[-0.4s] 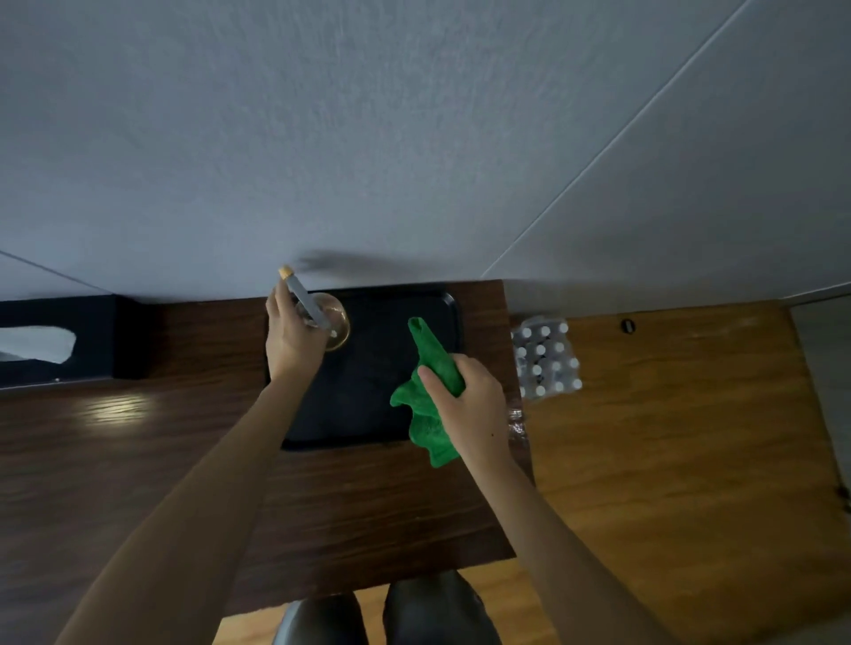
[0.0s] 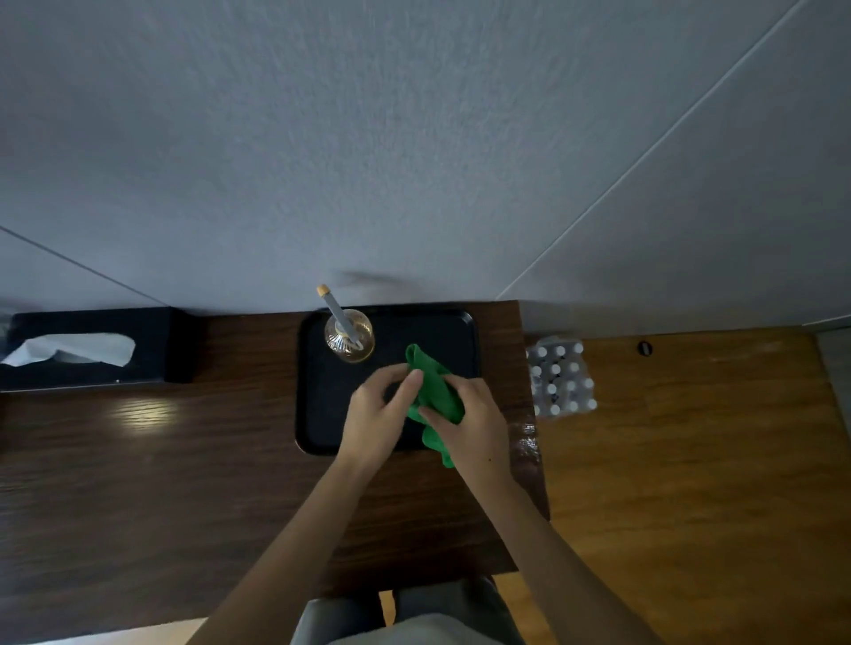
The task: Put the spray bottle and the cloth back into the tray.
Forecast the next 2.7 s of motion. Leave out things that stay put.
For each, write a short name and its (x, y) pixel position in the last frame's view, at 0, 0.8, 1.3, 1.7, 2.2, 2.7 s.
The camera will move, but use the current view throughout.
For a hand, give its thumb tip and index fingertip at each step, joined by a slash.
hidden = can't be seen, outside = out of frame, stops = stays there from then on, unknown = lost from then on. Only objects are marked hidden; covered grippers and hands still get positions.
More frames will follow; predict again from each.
green cloth: (433, 395) (435, 399) (423, 399) (431, 365) (425, 352) (424, 349)
left hand: (416, 376)/(423, 370) (432, 390)/(438, 384) (373, 397)/(381, 391) (387, 348)/(382, 346) (409, 370)/(412, 338) (421, 385)/(416, 346)
right hand: (418, 409)/(438, 379) (438, 420)/(435, 401) (462, 411)/(465, 409) (458, 334)/(457, 326) (441, 352)/(442, 324) (426, 382)/(442, 337)

